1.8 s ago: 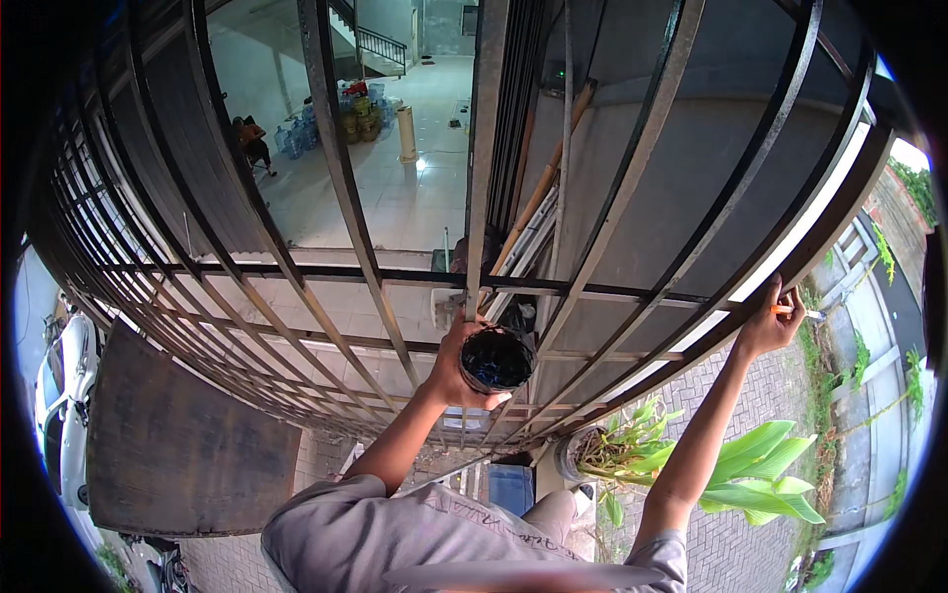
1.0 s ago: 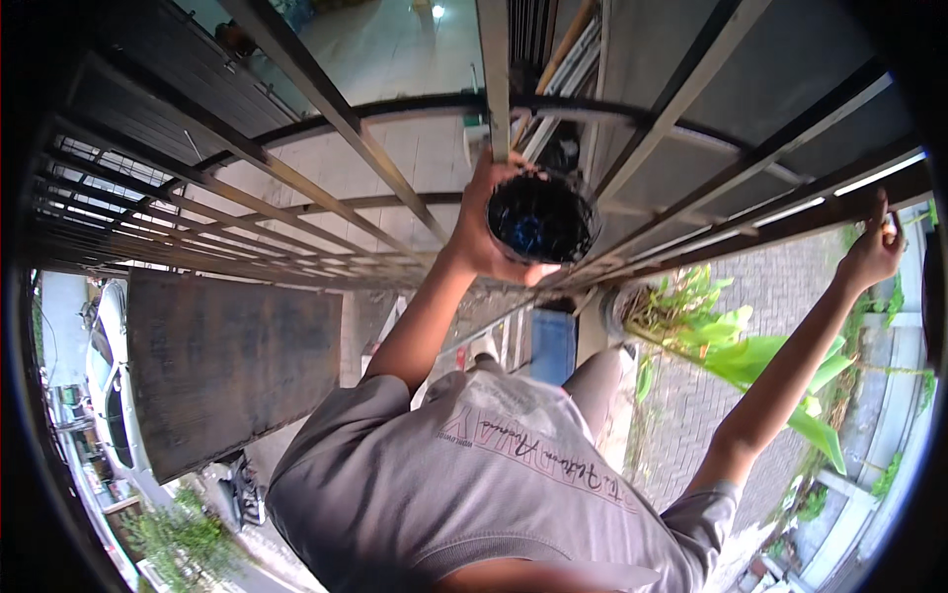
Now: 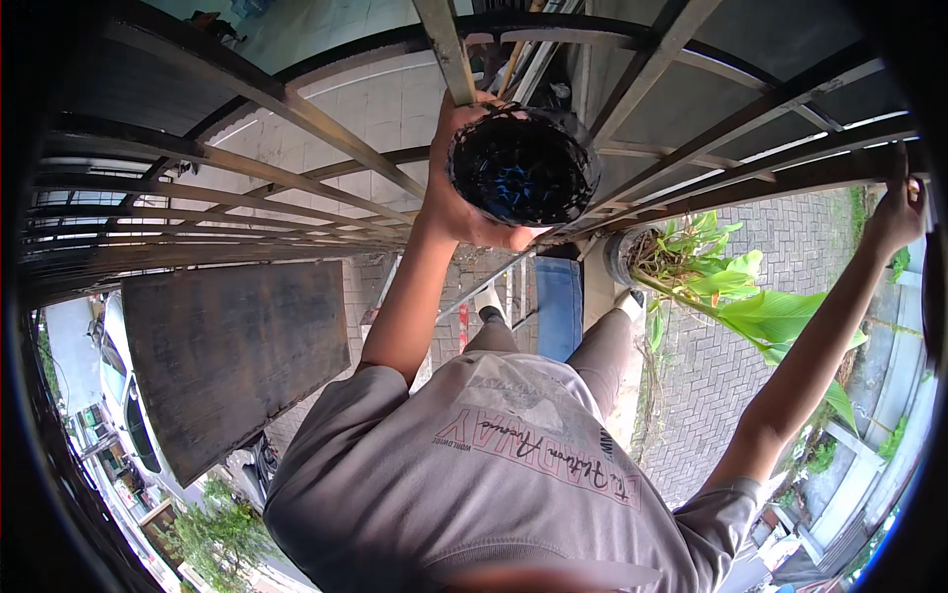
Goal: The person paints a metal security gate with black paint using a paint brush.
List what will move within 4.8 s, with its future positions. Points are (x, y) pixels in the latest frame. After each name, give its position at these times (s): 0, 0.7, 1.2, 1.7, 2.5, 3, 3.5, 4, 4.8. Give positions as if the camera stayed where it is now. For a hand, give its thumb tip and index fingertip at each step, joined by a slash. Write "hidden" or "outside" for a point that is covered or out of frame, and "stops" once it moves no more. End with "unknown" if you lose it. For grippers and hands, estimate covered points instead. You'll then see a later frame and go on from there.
plastic cup of black paint: (524, 166) (495, 159) (507, 158) (526, 168) (539, 186) (540, 211) (537, 195) (546, 192) (535, 194)
paint brush with orange handle: (911, 188) (889, 172) (896, 190) (866, 342) (648, 218) (663, 217) (612, 194) (627, 193) (575, 201)
left hand: (533, 225)/(502, 112) (524, 213)/(478, 107) (533, 221)/(499, 108) (538, 222)/(513, 119) (539, 247)/(519, 132) (524, 268)/(518, 153) (536, 251)/(519, 136) stops
right hand: (894, 154)/(895, 164) (887, 138)/(877, 156) (901, 171)/(900, 174) (854, 486)/(903, 356) (619, 254)/(646, 204) (615, 236)/(641, 184) (582, 229)/(594, 167) (632, 216)/(620, 177) (591, 215)/(575, 172)

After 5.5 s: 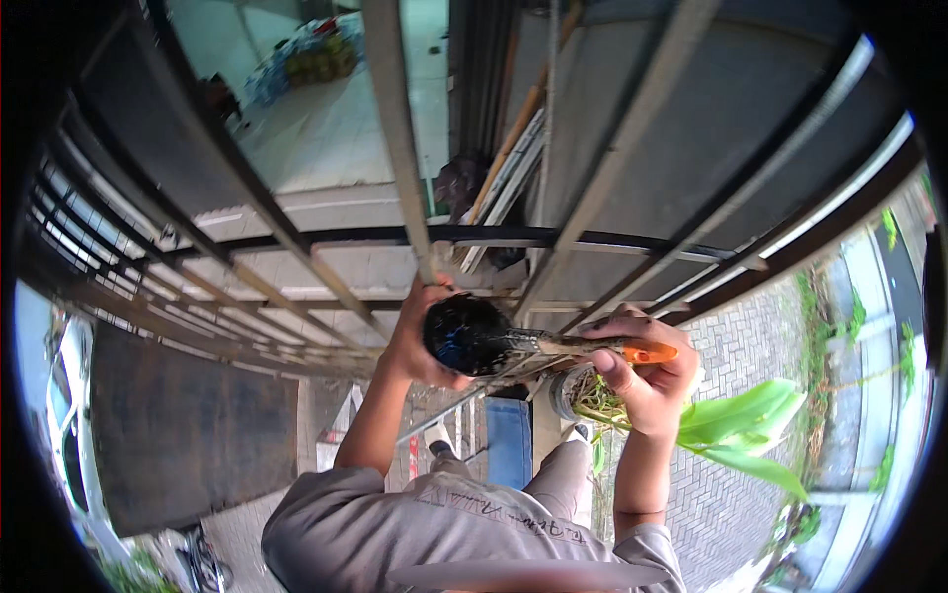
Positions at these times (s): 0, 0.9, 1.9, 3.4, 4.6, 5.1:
plastic cup of black paint: (468, 335) (446, 322) (444, 316) stops
paint brush with orange handle: (578, 347) (733, 334) (742, 314) (701, 324) (709, 316) (687, 339)
left hand: (475, 377)/(457, 299) (462, 367)/(442, 287) (461, 359)/(439, 273) stops
right hand: (593, 360)/(599, 334) (750, 363)/(763, 355) (737, 342)/(761, 338) (703, 344)/(720, 340) (681, 348)/(710, 342) (671, 364)/(695, 356)

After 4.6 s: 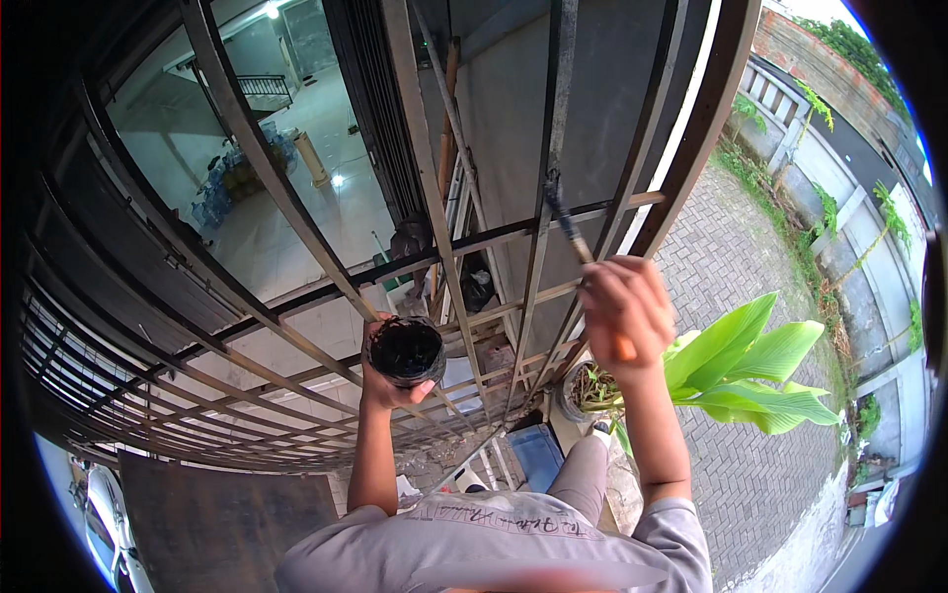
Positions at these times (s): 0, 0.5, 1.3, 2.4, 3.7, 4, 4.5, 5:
paint brush with orange handle: (585, 256) (579, 284) (578, 276) (581, 284) (593, 299) (609, 266) (602, 225) (608, 226)
right hand: (579, 293)/(590, 275) (581, 311)/(588, 293) (580, 303)/(584, 288) (588, 304)/(593, 291) (596, 313)/(604, 303) (619, 287)/(629, 274) (612, 252)/(624, 235) (610, 238)/(633, 239)

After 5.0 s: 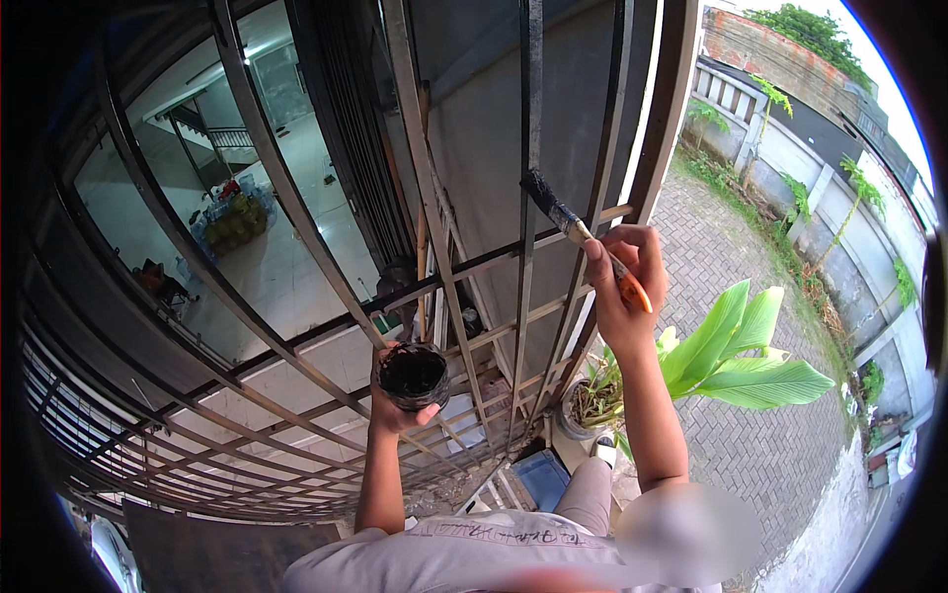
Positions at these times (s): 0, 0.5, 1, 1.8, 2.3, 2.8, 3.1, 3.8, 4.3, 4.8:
paint brush with orange handle: (584, 237) (575, 238) (583, 255) (574, 251) (572, 265) (573, 233) (571, 238) (579, 222) (569, 213) (582, 228)
left hand: (435, 406)/(403, 349) (435, 403)/(403, 350) (433, 405)/(397, 346) (434, 405)/(398, 347) (431, 405)/(395, 347) (431, 403)/(399, 346) (433, 404)/(400, 345) (432, 403)/(402, 347) (433, 402)/(403, 350) (415, 402)/(400, 355)
right hand: (587, 247)/(607, 245) (588, 245)/(567, 261) (591, 267)/(593, 300) (579, 262)/(582, 300) (574, 274)/(581, 309) (583, 240)/(581, 282) (577, 246)/(579, 285) (576, 223)/(581, 262) (576, 207)/(580, 253) (550, 198)/(550, 216)

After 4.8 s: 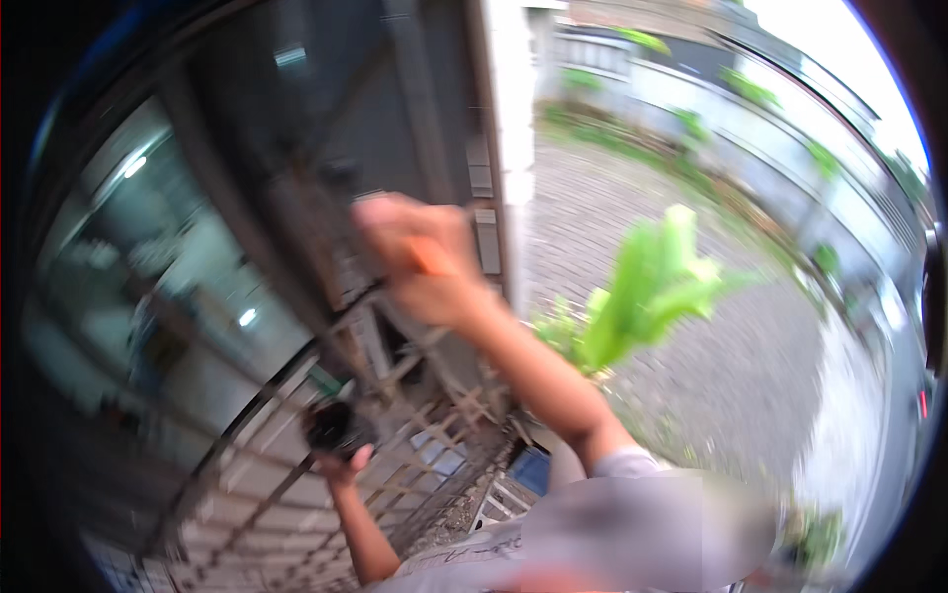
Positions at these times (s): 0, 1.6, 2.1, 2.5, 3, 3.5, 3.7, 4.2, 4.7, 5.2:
plastic cup of black paint: (336, 427) (343, 427) (346, 422) (343, 424) (345, 421) (348, 419) (345, 421) (350, 421) (360, 420) (377, 432)
paint brush with orange handle: (407, 248) (405, 167) (398, 121) (367, 130) (355, 142) (368, 69) (383, 51) (361, 117) (379, 399) (386, 403)
left hand: (362, 453)/(334, 414) (370, 448)/(321, 410) (371, 442)/(324, 405) (368, 446)/(324, 404) (375, 445)/(328, 404) (378, 443)/(326, 398) (377, 442)/(326, 398) (380, 443)/(328, 404) (392, 445)/(334, 401) (403, 458)/(346, 409)
right hand: (365, 233)/(375, 249) (407, 160)/(410, 223) (402, 107)/(401, 176) (381, 96)/(372, 167) (373, 98)/(372, 173) (381, 30)/(365, 103) (376, 28)/(370, 101) (370, 87)/(344, 125) (387, 392)/(372, 363) (396, 419)/(380, 399)

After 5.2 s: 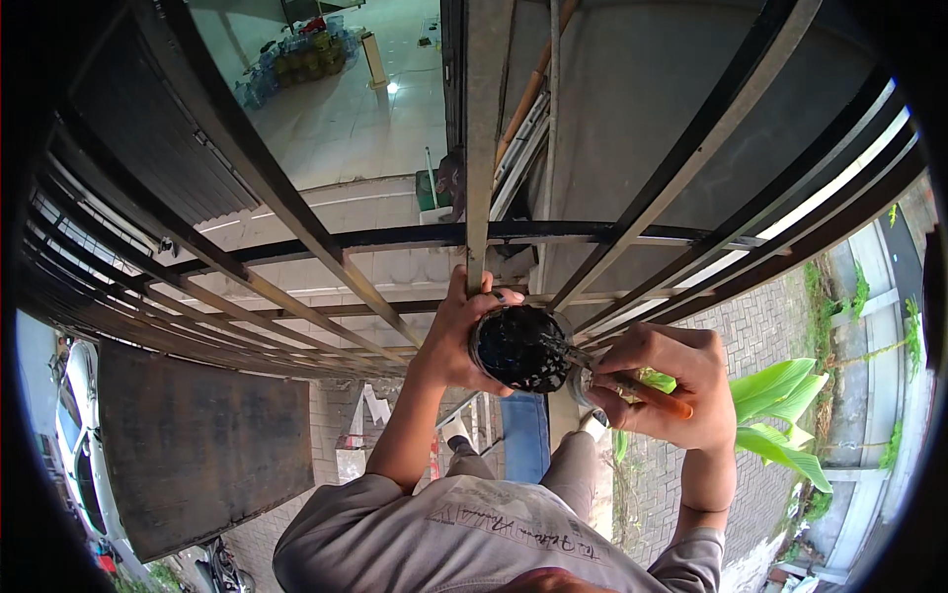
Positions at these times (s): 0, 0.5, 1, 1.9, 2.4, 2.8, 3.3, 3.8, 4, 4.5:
plastic cup of black paint: (520, 348) (512, 364) (502, 368) (488, 321) (488, 314) (487, 312) (484, 310) (483, 309) (478, 308) (475, 305)
paint brush with orange handle: (610, 377) (546, 375) (559, 374) (699, 354) hidden (907, 261) (874, 261) (880, 265) (880, 274) (868, 278)
left hand: (517, 390)/(512, 300) (510, 365)/(508, 313) (491, 357)/(486, 305) (497, 372)/(484, 283) (498, 364)/(486, 282) (495, 362)/(482, 278) (495, 360)/(484, 271) (493, 361)/(481, 274) (491, 360)/(478, 273) (486, 357)/(476, 272)
right hand: (601, 398)/(614, 371) (549, 390)/(548, 365) (569, 397)/(567, 362) (727, 368)/(732, 356) unknown

